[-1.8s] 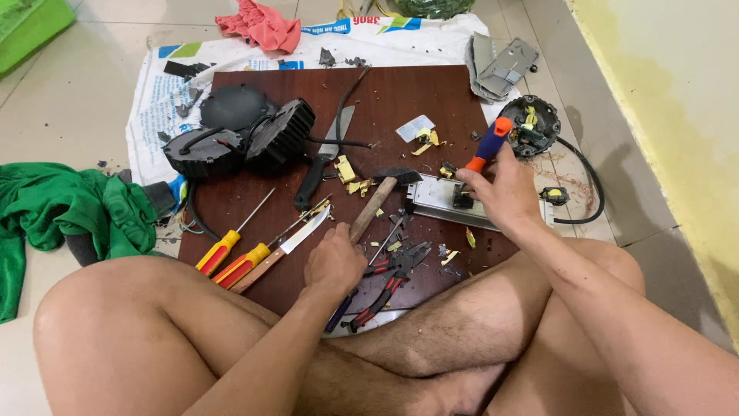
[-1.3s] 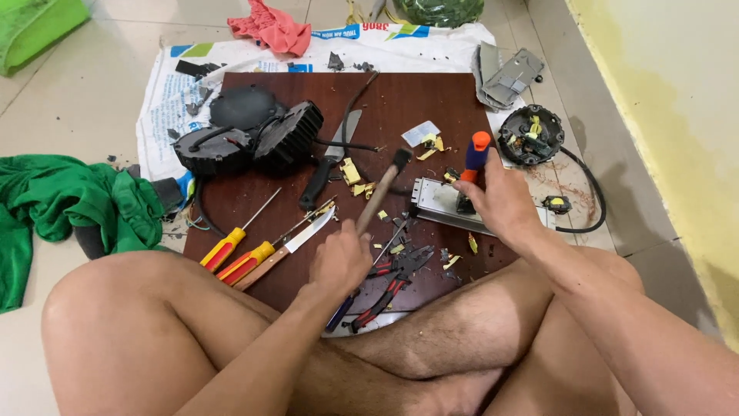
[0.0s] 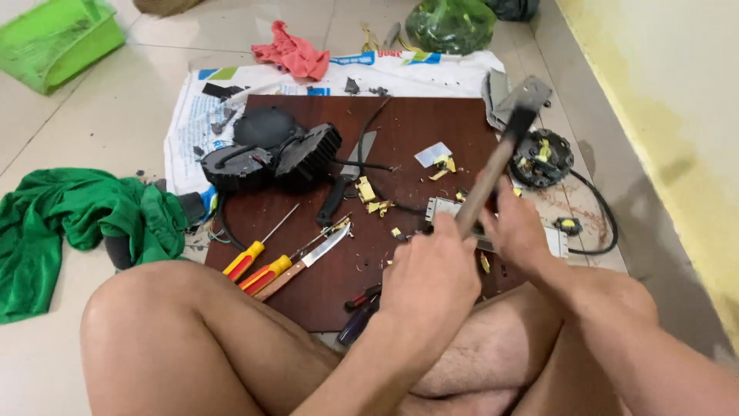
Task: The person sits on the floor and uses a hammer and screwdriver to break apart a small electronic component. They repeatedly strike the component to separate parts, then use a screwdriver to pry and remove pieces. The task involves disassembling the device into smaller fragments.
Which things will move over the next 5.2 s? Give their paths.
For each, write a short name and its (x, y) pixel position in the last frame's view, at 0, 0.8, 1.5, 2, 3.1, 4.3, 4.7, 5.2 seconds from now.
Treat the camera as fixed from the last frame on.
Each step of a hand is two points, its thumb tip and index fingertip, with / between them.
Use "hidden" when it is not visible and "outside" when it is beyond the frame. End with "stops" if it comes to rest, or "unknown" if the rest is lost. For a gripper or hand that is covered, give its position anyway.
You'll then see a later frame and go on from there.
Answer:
wooden-handled hammer: (478, 199) (501, 168) (491, 213) (512, 163) (462, 224) (386, 257) stops
blue and orange screwdriver: (491, 201) (501, 190) (503, 203) hidden (493, 214) (536, 225) stops
small black and yellow transformer: hidden hidden hidden hidden hidden (481, 222) (475, 245) (489, 242)
left hand: (472, 245)/(449, 246) (497, 211)/(470, 223) (480, 248)/(458, 255) (498, 226)/(472, 231) (455, 262)/(435, 264) (464, 239)/(435, 233) (456, 243)/(458, 240) (457, 240)/(459, 245)
right hand: (478, 210)/(488, 197) (491, 207)/(495, 201) (486, 216)/(502, 209) (488, 211)/(495, 194) (475, 224)/(491, 218) (483, 234)/(487, 211) (470, 262)/(480, 235) (486, 254)/(496, 236)

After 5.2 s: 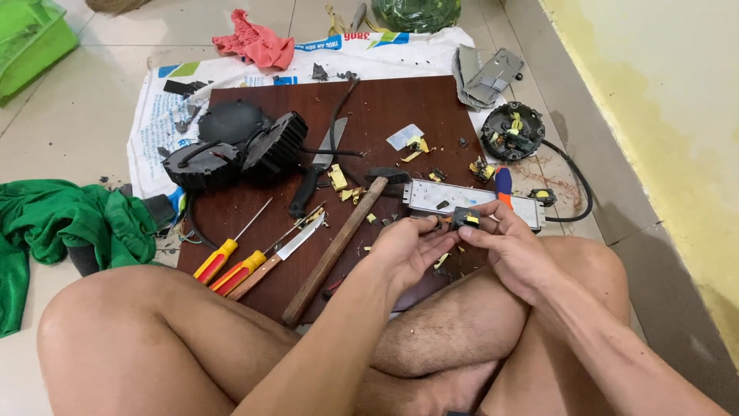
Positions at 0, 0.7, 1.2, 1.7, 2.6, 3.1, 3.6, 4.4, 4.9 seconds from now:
small black and yellow transformer: (464, 218) (475, 214) (473, 216) (474, 219) (442, 226) (455, 231) (456, 239) (464, 231) (476, 230)
wooden-handled knife: (279, 255) (279, 255) (279, 255) (279, 255) (369, 242) (427, 233) (431, 231) (442, 251) (457, 252)
left hand: (433, 218)/(437, 224) (467, 210)/(475, 197) (382, 287)/(367, 266) (372, 274)/(361, 275) (371, 234)/(366, 204) (438, 230)/(436, 216) (444, 237)/(441, 220) (449, 228)/(440, 217) (463, 224)/(457, 216)
right hand: (461, 230)/(470, 212) (498, 206)/(479, 221) (487, 204)/(474, 213) (489, 203)/(458, 206) (455, 218)/(450, 231) (458, 215)/(457, 231) (453, 224)/(457, 232) (485, 208)/(449, 235) (501, 210)/(467, 235)

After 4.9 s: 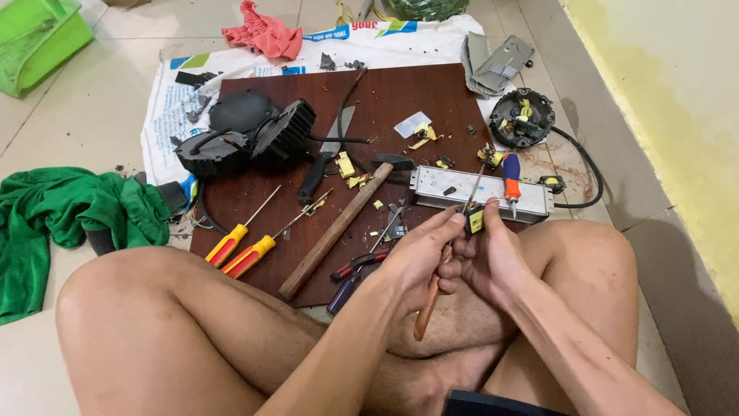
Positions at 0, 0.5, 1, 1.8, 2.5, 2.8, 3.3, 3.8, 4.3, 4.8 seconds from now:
wooden-handled knife: (453, 240) (458, 223) (447, 232) (464, 222) (457, 230) (453, 230) (426, 233) (459, 232) (464, 224) (442, 244)
left hand: (459, 213)/(455, 207) (468, 216)/(460, 211) (457, 206)/(446, 198) (471, 222)/(466, 213) (465, 235)/(478, 215) (463, 229)/(478, 212) (451, 201)/(455, 204) (469, 240)/(478, 213) (470, 226)/(467, 208) (436, 214)/(439, 210)
right hand: (498, 199)/(465, 225) (490, 201)/(470, 219) (505, 200)/(468, 229) (500, 205)/(463, 214) (484, 200)/(468, 223) (477, 203)/(470, 224) (478, 191)/(454, 218) (482, 195)/(460, 222) (473, 202)/(459, 219) (491, 199)/(468, 221)

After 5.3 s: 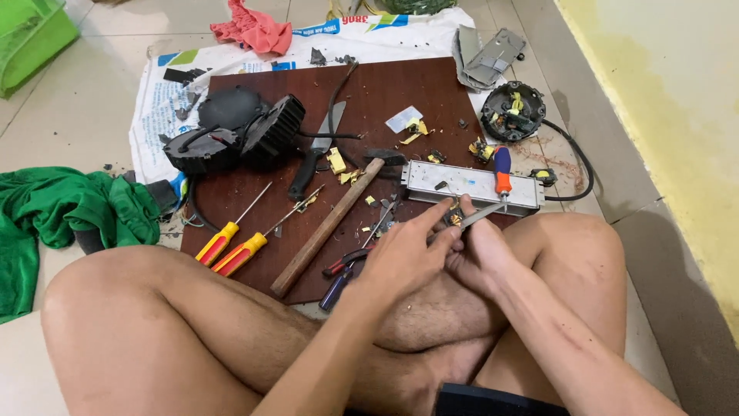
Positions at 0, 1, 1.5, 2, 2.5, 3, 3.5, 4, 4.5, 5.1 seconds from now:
wooden-handled knife: (445, 235) (431, 231) (451, 227) (445, 229) (447, 231) (425, 224) (439, 228) (436, 230) (435, 228) (438, 219)
left hand: (453, 235)/(452, 205) (436, 232)/(431, 238) (461, 230)/(453, 209) (458, 226)/(455, 209) (460, 231)/(461, 217) (436, 215)/(431, 206) (441, 230)/(446, 204) (439, 229)/(448, 207) (446, 224)/(445, 205) (441, 220)/(447, 205)
right hand: (467, 191)/(450, 210) (478, 185)/(457, 203) (474, 204)/(452, 205) (469, 206)/(451, 202) (470, 208)/(452, 202) (471, 203)/(456, 203) (466, 193)/(447, 205) (459, 194)/(443, 208) (463, 181)/(451, 222) (458, 190)/(455, 212)

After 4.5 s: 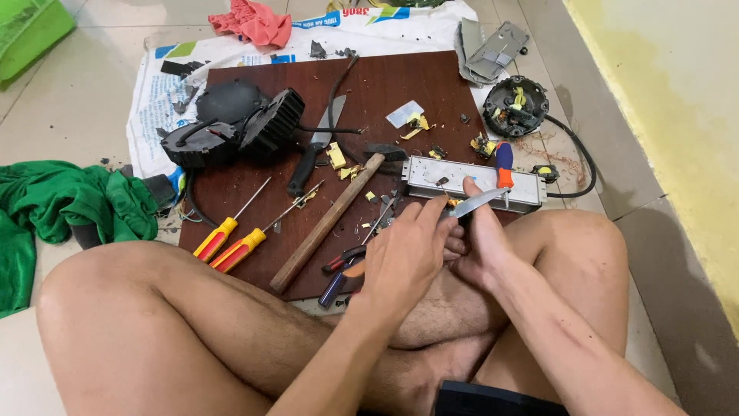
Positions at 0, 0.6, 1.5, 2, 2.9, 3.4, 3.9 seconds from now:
wooden-handled knife: (436, 224) (440, 215) (427, 221) (436, 223) (435, 224) (419, 233) (437, 240)
left hand: (448, 221)/(447, 201) (443, 216)/(449, 201) (428, 203)/(436, 231) (442, 219)/(445, 199) (453, 220)/(458, 206) (428, 193)/(437, 195) (449, 215)/(444, 204)
right hand: (465, 177)/(453, 218) (460, 186)/(457, 208) (480, 190)/(470, 211) (465, 186)/(452, 216) (463, 191)/(441, 208) (465, 194)/(452, 215) (465, 192)/(448, 208)

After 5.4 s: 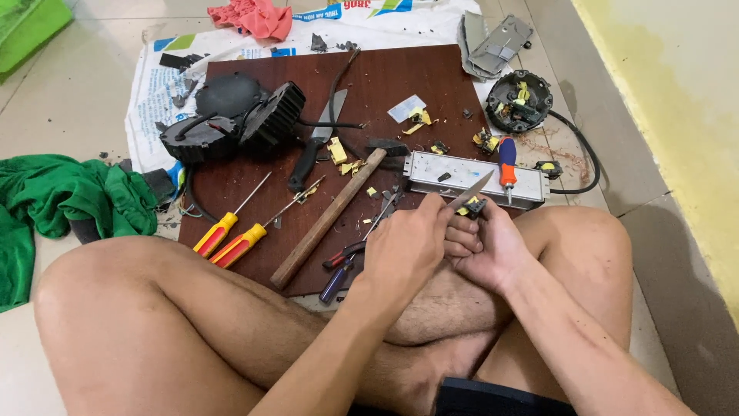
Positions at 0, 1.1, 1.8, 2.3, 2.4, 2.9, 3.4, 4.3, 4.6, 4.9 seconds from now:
blue and orange screwdriver: (508, 171) (508, 171) (508, 171) (508, 171) (508, 171) (508, 171) (506, 165) (491, 119) stops
small black and yellow transformer: (471, 207) (472, 205) (457, 168) (460, 162) (456, 163) stops
wooden-handled knife: (436, 217) (441, 213) (361, 220) (351, 230) stops
left hand: (444, 211)/(439, 222) (446, 211)/(450, 219) (364, 228)/(358, 219) (362, 241)/(350, 234) (362, 241)/(351, 236) (360, 236)/(352, 229) (329, 228)/(317, 212) stops
right hand: (472, 187)/(470, 208) (470, 189)/(469, 211) (474, 156)/(471, 165) (449, 172)/(468, 151) (449, 179)/(466, 158) (450, 182)/(471, 160) (502, 177)/(519, 183) (478, 129)/(490, 122) (471, 133)/(485, 133) (469, 131)/(484, 133)

